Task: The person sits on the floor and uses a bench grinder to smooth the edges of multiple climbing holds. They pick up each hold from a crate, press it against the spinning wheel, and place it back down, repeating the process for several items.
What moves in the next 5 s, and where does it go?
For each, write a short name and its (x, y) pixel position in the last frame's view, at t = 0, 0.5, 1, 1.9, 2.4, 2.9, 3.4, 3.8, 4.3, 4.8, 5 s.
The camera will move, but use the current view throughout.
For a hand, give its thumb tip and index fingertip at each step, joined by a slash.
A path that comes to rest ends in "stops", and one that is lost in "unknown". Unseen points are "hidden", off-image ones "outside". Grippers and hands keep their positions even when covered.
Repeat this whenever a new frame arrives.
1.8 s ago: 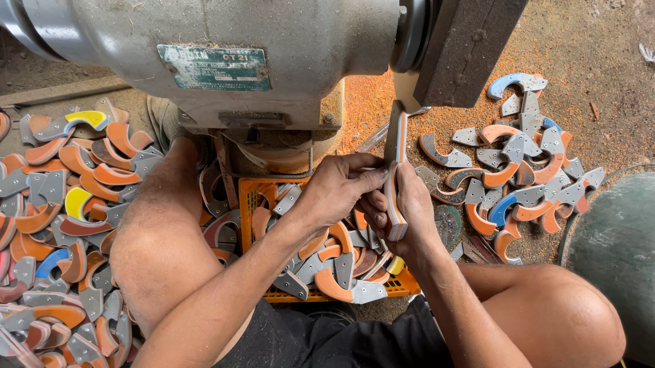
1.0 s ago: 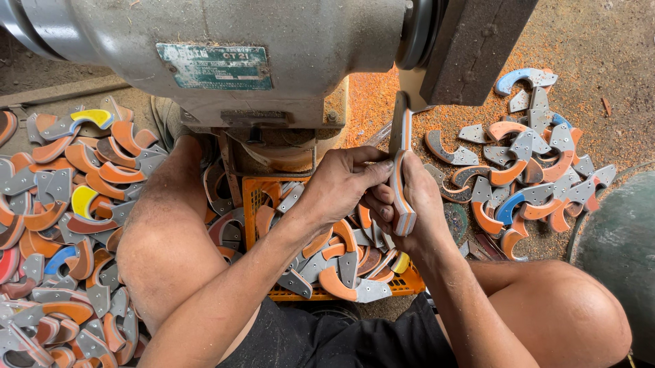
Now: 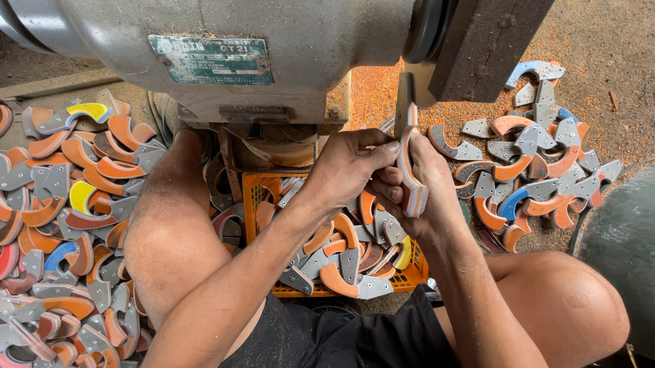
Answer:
orange and gray curved layered piece: (408, 148) (410, 141) (409, 137) (396, 168) (407, 159) (407, 154) (406, 155) (407, 152) (407, 146) (408, 139) (410, 139)
left hand: (394, 149)/(398, 158) (397, 136)/(401, 146) (395, 131)/(397, 141) (402, 184)/(403, 151) (391, 184)/(400, 192) (391, 179)/(402, 192) (392, 177)/(400, 198) (393, 174)/(401, 195) (391, 168)/(397, 196) (393, 162)/(399, 192) (396, 159)/(402, 189)
right hand: (413, 128)/(396, 156) (414, 115)/(397, 145) (413, 110)/(394, 141) (369, 196)/(370, 208) (381, 185)/(384, 209) (380, 183)/(383, 209) (380, 181)/(385, 210) (380, 179)/(387, 205) (381, 175)/(388, 200) (384, 170)/(390, 195) (384, 168)/(391, 192)

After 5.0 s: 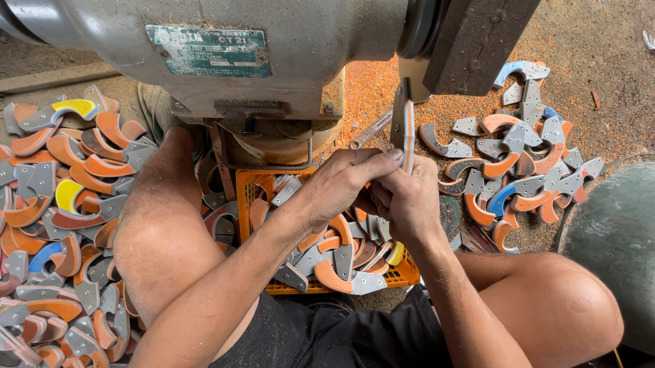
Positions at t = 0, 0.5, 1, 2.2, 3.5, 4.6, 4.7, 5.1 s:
orange and gray curved layered piece: (405, 133) (408, 125) (409, 117) (380, 166) (399, 162) (400, 141) (402, 139) (403, 135)
left hand: (392, 153)/(397, 183) (395, 144)/(398, 177) (398, 131)/(399, 169) (373, 146)/(371, 139) (388, 171)/(398, 165) (388, 147)/(396, 143) (388, 148)/(396, 144) (390, 142)/(397, 140)
right hand: (380, 162)/(386, 186) (383, 156)/(390, 179) (385, 146)/(390, 165) (394, 169)/(387, 174) (408, 145)/(386, 177) (407, 121)/(390, 164) (408, 122)/(390, 163) (405, 121)/(396, 159)

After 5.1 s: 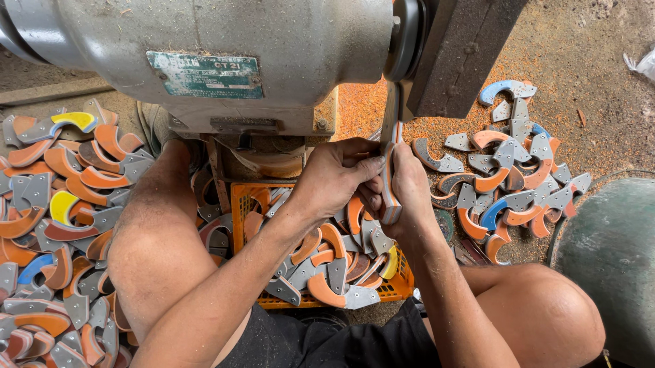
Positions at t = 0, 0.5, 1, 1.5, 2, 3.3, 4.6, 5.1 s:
orange and gray curved layered piece: (391, 153) (391, 149) (393, 149) (395, 147) (396, 147) (380, 150) (393, 160) (398, 124)
left hand: (379, 161)/(386, 158) (383, 153)/(389, 150) (382, 150)/(389, 149) (381, 146)/(391, 146) (384, 143)/(391, 145) (380, 139)/(380, 154) (397, 199)/(386, 195) (398, 153)/(395, 174)
right hand: (393, 140)/(385, 177) (395, 135)/(383, 165) (397, 128)/(380, 154) (401, 127)/(385, 153) (400, 125)/(388, 151) (389, 129)/(372, 141) (368, 194)/(363, 208) (378, 163)/(375, 178)

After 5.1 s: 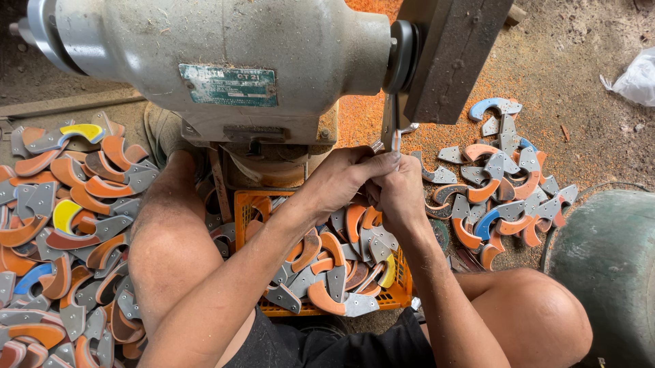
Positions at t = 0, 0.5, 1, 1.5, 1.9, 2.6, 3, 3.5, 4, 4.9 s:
orange and gray curved layered piece: (392, 131) (394, 127) (377, 166) hidden hidden hidden hidden hidden hidden hidden
orange and gray curved layered piece: hidden hidden hidden (345, 224) (353, 220) (340, 217) (353, 216) (388, 180) (390, 177) (388, 174)
left hand: (393, 155)/(390, 177) (394, 149)/(389, 175) (385, 173)/(365, 165) (229, 251)/(245, 238) (240, 240)/(231, 239) (341, 209)/(327, 197) (347, 167)/(352, 194) (377, 198)/(390, 212) (378, 193)/(389, 214) (376, 191)/(388, 212)
right hand: (374, 168)/(371, 181) (374, 162)/(372, 175) (354, 194)/(359, 209) (355, 245)/(338, 220) (354, 238)/(353, 224) (343, 211)/(358, 207) (331, 247)/(343, 253) (369, 203)/(371, 228) stops

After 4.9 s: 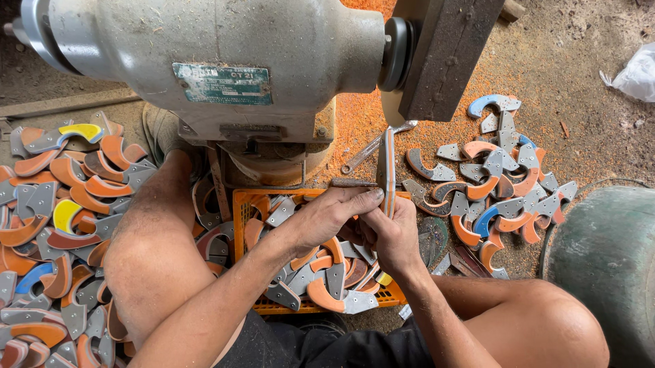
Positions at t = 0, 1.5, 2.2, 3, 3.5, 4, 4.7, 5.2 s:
orange and gray curved layered piece: (387, 174) (387, 172) (387, 165) (387, 157) (388, 151) (389, 144) (389, 141) (375, 171)
left hand: (374, 191)/(387, 212) (375, 184)/(385, 211) (374, 178)/(378, 214) (375, 170)/(381, 206) (377, 163)/(382, 199) (379, 157)/(381, 194) (380, 150)/(382, 191) (367, 154)/(370, 161)
right hand: (364, 204)/(369, 228) (364, 199)/(371, 225) (366, 193)/(372, 217) (367, 187)/(374, 210) (369, 179)/(377, 200) (369, 173)/(375, 192) (369, 168)/(373, 185) (354, 192)/(354, 201)

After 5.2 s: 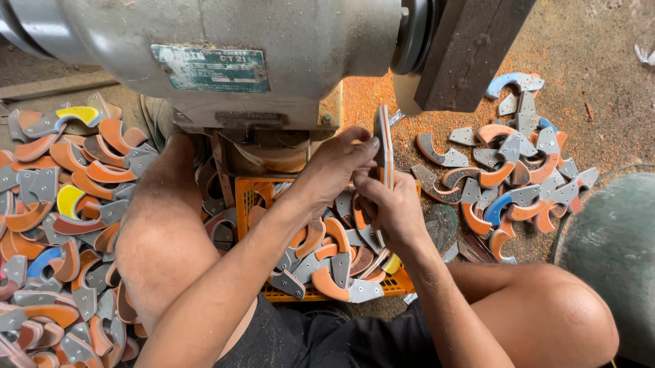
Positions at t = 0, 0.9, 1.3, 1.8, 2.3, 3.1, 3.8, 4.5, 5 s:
orange and gray curved layered piece: (384, 158) (395, 175) (395, 171) (395, 168) (394, 166) (395, 163) (395, 160) (396, 153) (398, 148)
left hand: (376, 141)/(378, 147) (387, 179)/(393, 169) (385, 176)/(393, 170) (385, 169)/(394, 170) (384, 167)/(393, 168) (384, 164)/(391, 162) (384, 160)/(392, 159) (386, 154)/(390, 156) (387, 149)/(390, 150)
right hand: (362, 181)/(361, 190) (406, 158)/(381, 181) (406, 153)/(382, 181) (404, 146)/(384, 181) (400, 145)/(386, 185) (402, 143)/(384, 175) (396, 147)/(384, 170) (398, 136)/(383, 160) (403, 130)/(387, 156)

